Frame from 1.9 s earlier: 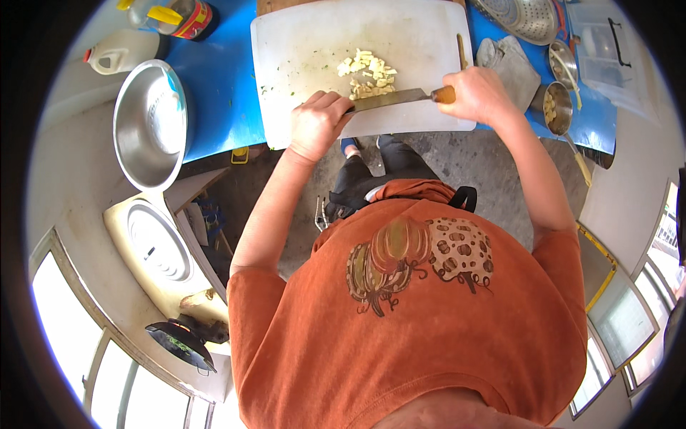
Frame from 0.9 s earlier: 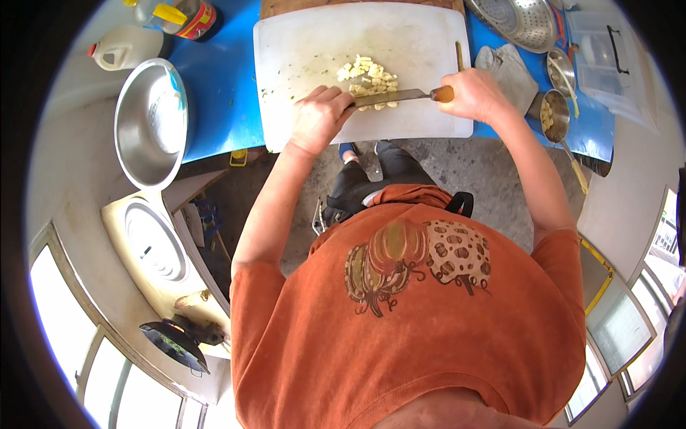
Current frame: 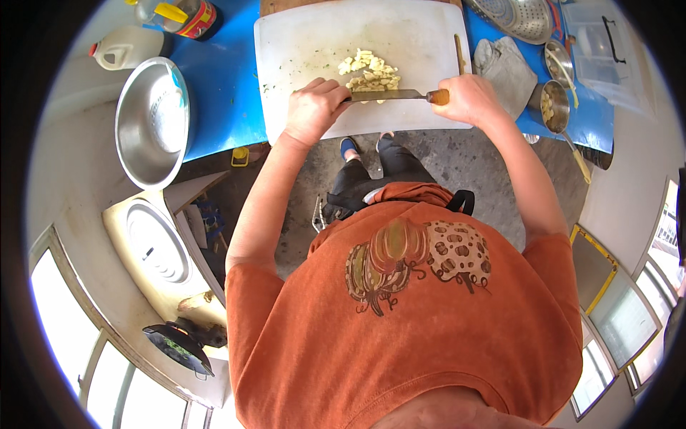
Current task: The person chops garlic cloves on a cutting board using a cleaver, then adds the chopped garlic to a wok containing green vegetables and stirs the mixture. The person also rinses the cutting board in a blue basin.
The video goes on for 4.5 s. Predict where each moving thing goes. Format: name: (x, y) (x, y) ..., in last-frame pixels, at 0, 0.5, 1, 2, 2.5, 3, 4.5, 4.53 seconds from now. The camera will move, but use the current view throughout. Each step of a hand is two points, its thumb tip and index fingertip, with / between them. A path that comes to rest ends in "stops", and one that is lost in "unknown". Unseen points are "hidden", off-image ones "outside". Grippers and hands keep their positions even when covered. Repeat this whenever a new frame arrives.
cleaver with wooden handle: (396, 94) (398, 110) (380, 123) (411, 97) (433, 94) (439, 122) (180, 388) (181, 390)
chopped garlic: (371, 72) (371, 72) (371, 72) (372, 60) (382, 75) (382, 82) (175, 389) (177, 389)
left hand: (350, 102)/(344, 100) (356, 108)/(369, 102) (326, 67)/(341, 61) (385, 81)/(385, 72) (385, 90)/(384, 81) (370, 62)/(371, 47) (171, 382)/(171, 385) (172, 383)/(171, 385)
right hand: (435, 105)/(445, 100) (445, 119)/(452, 116) (439, 136)/(448, 136) (424, 144)/(427, 160) (436, 144)/(436, 158) (443, 167)/(441, 182) (201, 377)/(204, 371) (199, 380)/(202, 374)

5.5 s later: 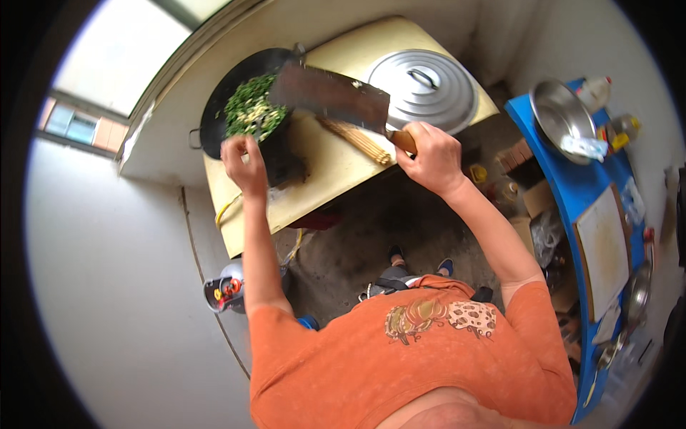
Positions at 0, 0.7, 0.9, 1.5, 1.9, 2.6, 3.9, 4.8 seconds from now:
cleaver with wooden handle: (339, 99) (450, 183) (401, 171) (386, 202) (348, 265) (313, 343) (331, 327) (314, 341)
left hand: (252, 137)/(251, 142) (472, 208)/(482, 204) (379, 146)/(387, 139) (372, 313)/(365, 309) (382, 333)/(383, 333) (335, 360)/(337, 356) (334, 337)/(336, 336) (337, 363)/(335, 362)
right hand: (400, 150)/(411, 138) (489, 223)/(494, 213) (452, 188)/(452, 182) (420, 207)/(424, 210) (376, 253)/(382, 252) (318, 333)/(324, 331) (340, 320)/(334, 320) (333, 336)/(326, 335)

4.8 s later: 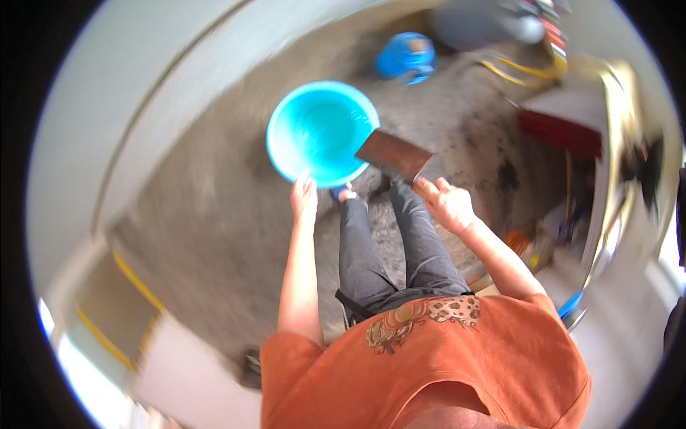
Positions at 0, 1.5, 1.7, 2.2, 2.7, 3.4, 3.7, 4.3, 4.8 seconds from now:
cleaver with wooden handle: (397, 158) (443, 401) (441, 403) (441, 403) hidden hidden hidden hidden hidden
chopped garlic: (663, 167) (663, 167) (663, 167) (663, 167) (663, 167) (663, 167) (663, 167) (659, 181) (664, 184)
long metal spatula: (670, 217) (670, 217) (670, 217) (670, 217) (670, 217) (662, 195) (663, 215) (666, 198) (666, 181)
chopped green vegetables: (663, 178) (663, 178) (663, 178) (663, 178) (663, 178) (663, 178) (663, 178) (661, 160) (664, 165)
left hand: (314, 182)/(307, 171) (440, 257)/(443, 248) (382, 249)/(381, 240) (352, 247)/(351, 237) (430, 179)/(430, 173) (434, 163)/(433, 161) (437, 172)/(435, 171) (454, 148)/(452, 150) (465, 153)/(464, 152)
right hand: (429, 199)/(422, 182) (434, 391)/(430, 394) (430, 383)/(429, 385) (518, 362)/(523, 361) (656, 233)/(662, 226) (660, 214)/(661, 211) (662, 234)/(660, 229) (664, 220)/(664, 217) (661, 210)/(665, 203)

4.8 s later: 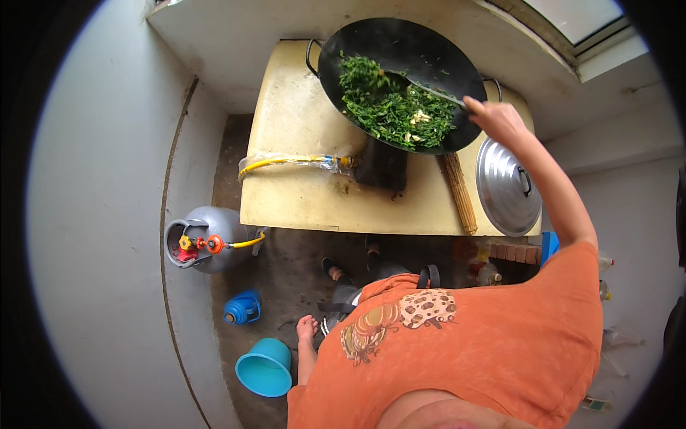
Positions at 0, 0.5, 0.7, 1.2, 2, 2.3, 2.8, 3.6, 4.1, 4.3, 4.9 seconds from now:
long metal spatula: (431, 90) (456, 131) (457, 106) (430, 82) (418, 81) (441, 118) (440, 105) (446, 102) (497, 105) (448, 70) (450, 55)
chopped green vegetables: (394, 105) (396, 104) (391, 89) (388, 90) (388, 99) (385, 104) (392, 93) stops
right hand: (472, 118)/(466, 100) (503, 156)/(491, 141) (491, 134)/(490, 129) (454, 95)/(454, 92) (445, 102)/(443, 93) (498, 162)/(482, 138) (475, 138)/(470, 121) (483, 131)/(466, 112) (517, 122)/(516, 116) (475, 84)/(471, 83) (481, 66)/(477, 61)

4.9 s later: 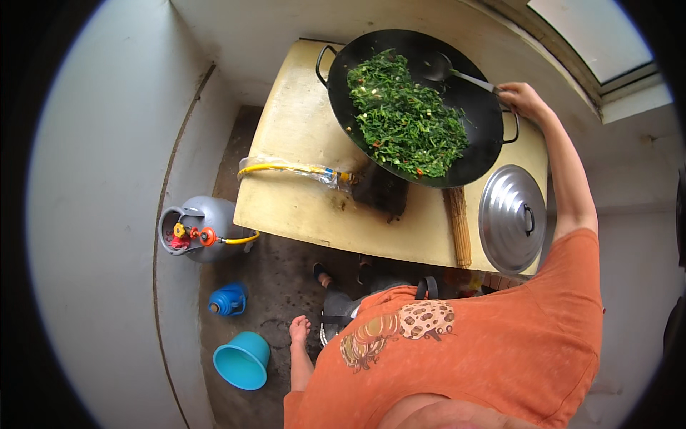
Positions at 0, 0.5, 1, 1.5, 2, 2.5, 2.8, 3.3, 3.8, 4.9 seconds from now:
long metal spatula: (467, 78) (404, 99) (490, 193) (500, 157) (444, 118) (460, 102) (435, 109) (446, 168) (455, 114) (440, 121)
chopped green vegetables: (405, 115) (406, 127) (397, 131) (400, 116) (398, 117) (400, 116) (393, 121) (394, 129) (402, 120) (406, 115)
left hand: (304, 320)/(305, 317) (306, 317)/(307, 315) (288, 305)/(289, 303) (284, 311)/(286, 309) (288, 315)/(290, 314) (290, 313)/(292, 311) (292, 322)/(293, 319) (289, 309)/(291, 308) (285, 317)/(286, 315) (285, 318)/(287, 318)
right hand: (498, 94)/(495, 88) (469, 116)/(443, 106) (543, 229)/(525, 207) (531, 184)/(527, 171) (472, 154)/(466, 131) (488, 120)/(485, 116) (469, 140)/(463, 118) (496, 215)/(478, 185) (480, 161)/(475, 142) (473, 165)/(460, 141)

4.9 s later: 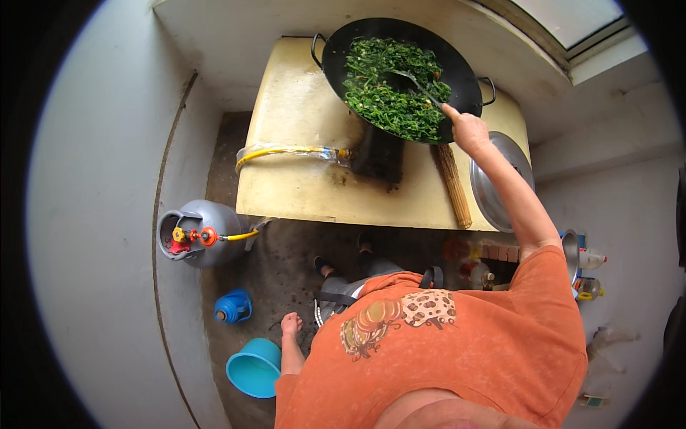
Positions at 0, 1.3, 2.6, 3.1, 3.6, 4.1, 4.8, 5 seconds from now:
long metal spatula: (424, 91) (490, 133) (469, 123) (436, 135) (440, 149) hidden hidden hidden
chopped green vegetables: (393, 88) (395, 91) (391, 89) (395, 88) (426, 98) stops
left hand: (295, 312)/(297, 312) (299, 300)/(300, 299) (294, 304)/(295, 303) (290, 304)/(291, 303) (277, 275)/(278, 275) (318, 280)/(318, 283) (525, 311)/(535, 304) (537, 299)/(543, 290)
right hand: (459, 127)/(445, 107) (542, 166)/(526, 144) (511, 157)/(494, 138) (470, 171)/(459, 148) (401, 195)/(416, 177) (433, 360)/(434, 359) (484, 359)/(481, 351) (495, 333)/(493, 326)

